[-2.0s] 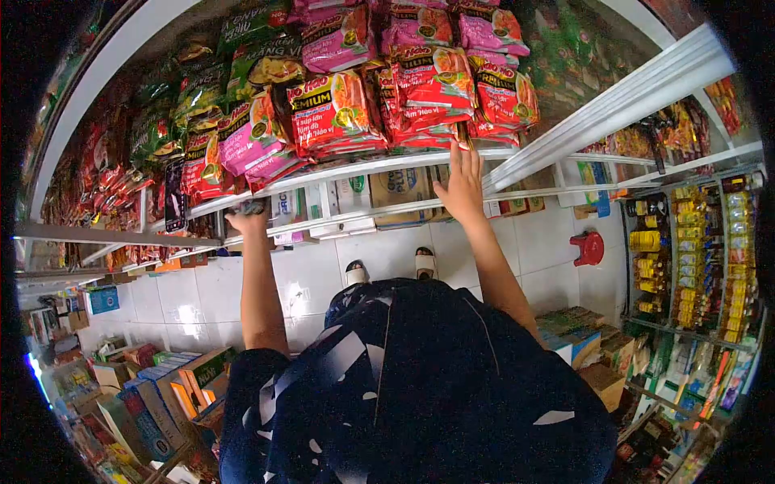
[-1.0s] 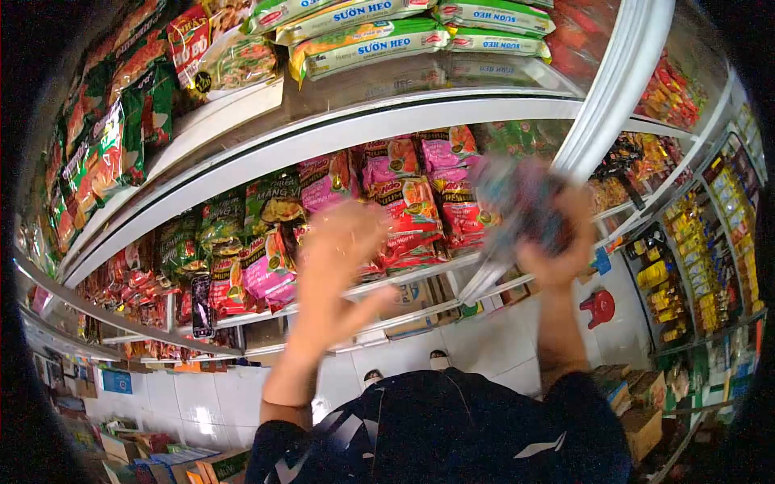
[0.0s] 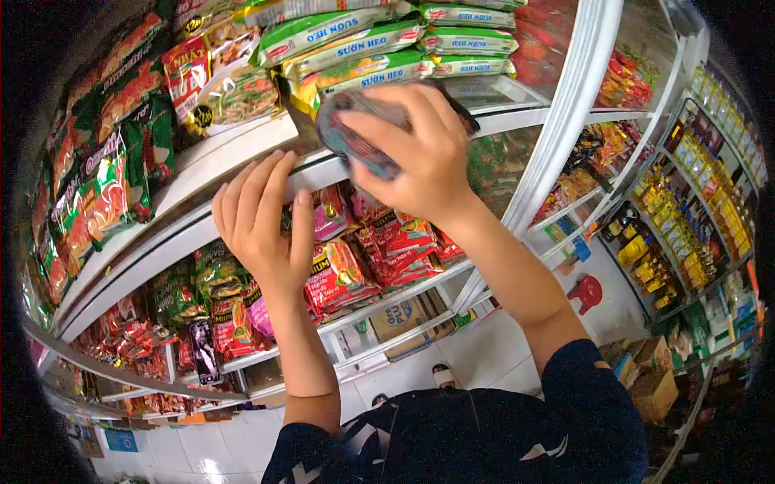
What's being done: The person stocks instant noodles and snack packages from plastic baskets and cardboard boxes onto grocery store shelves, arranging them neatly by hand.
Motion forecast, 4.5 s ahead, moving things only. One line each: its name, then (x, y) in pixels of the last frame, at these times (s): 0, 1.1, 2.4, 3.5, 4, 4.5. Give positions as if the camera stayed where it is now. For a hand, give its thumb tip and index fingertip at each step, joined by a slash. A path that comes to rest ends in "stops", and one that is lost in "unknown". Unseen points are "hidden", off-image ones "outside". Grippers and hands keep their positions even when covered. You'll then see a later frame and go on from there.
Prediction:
dark patterned cleaning cloth: (369, 131) (433, 122) (433, 136) hidden (602, 100) (557, 179)
left hand: (302, 188)/(291, 156) (305, 191)/(291, 158) (309, 200)/(286, 158) (550, 107)/(539, 89) (549, 104)/(539, 93) (545, 111)/(530, 100)
right hand: (368, 150)/(356, 121) (415, 108)/(412, 88) (415, 162)/(415, 141) unknown

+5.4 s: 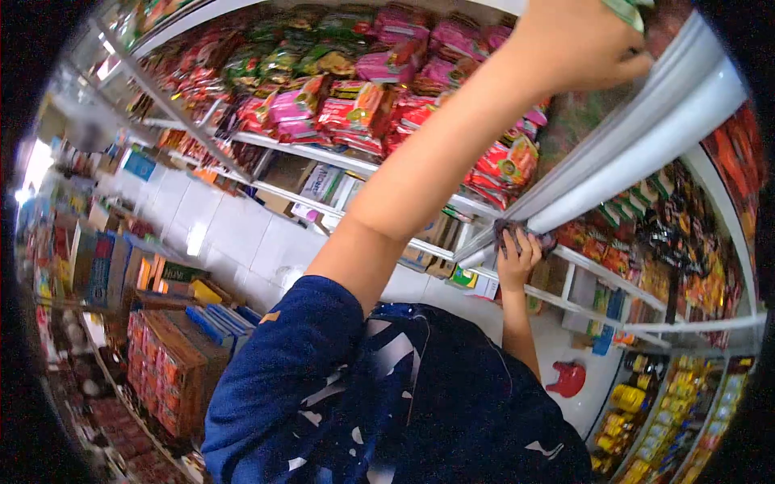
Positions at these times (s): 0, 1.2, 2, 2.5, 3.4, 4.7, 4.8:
dark patterned cleaning cloth: (518, 236) (586, 3) outside outside outside outside outside
left hand: (639, 57)/(615, 44) outside outside outside outside outside outside
right hand: (503, 245)/(503, 234) outside outside outside outside outside outside

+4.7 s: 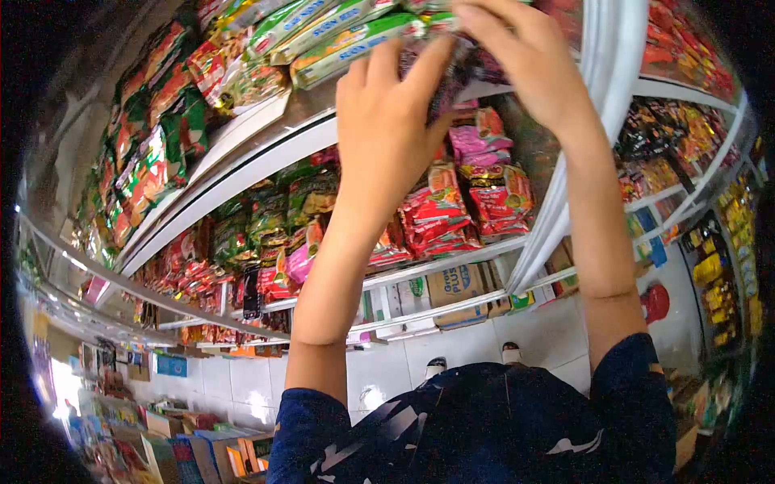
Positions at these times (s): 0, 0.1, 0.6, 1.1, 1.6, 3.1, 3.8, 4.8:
dark patterned cleaning cloth: (448, 70) (435, 76) (246, 121) (255, 124) (356, 78) (341, 238) (362, 282) (400, 270)
left hand: (439, 109)/(441, 38) (404, 118)/(416, 55) (251, 106)/(227, 113) (254, 123)/(229, 120) (368, 84)/(342, 69) (352, 258)/(339, 240) (372, 287)/(360, 280) (416, 268)/(404, 268)
right hand: (456, 17)/(451, 19) (466, 35)/(475, 36) (467, 41)/(483, 51) (469, 41)/(481, 47) (471, 42)/(480, 48) (642, 110)/(653, 103) unknown

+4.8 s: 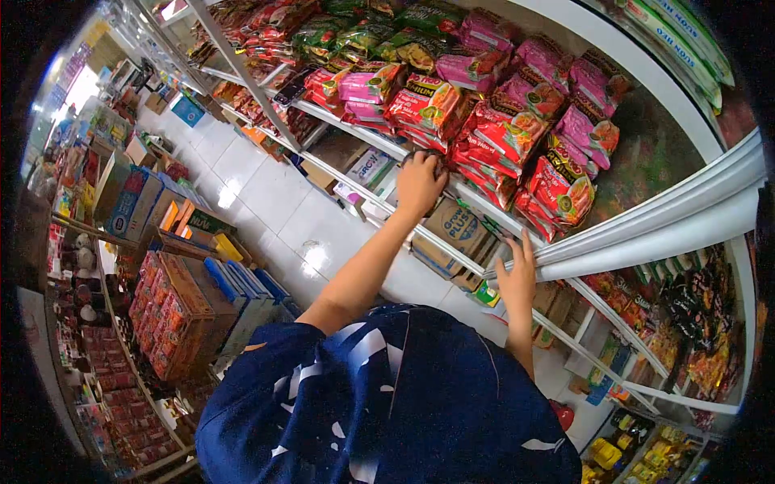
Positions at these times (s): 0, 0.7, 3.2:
dark patterned cleaning cloth: (427, 161) (447, 179) (374, 159)
left hand: (442, 172)/(433, 163) (458, 194)/(452, 178) (374, 140)/(383, 131)

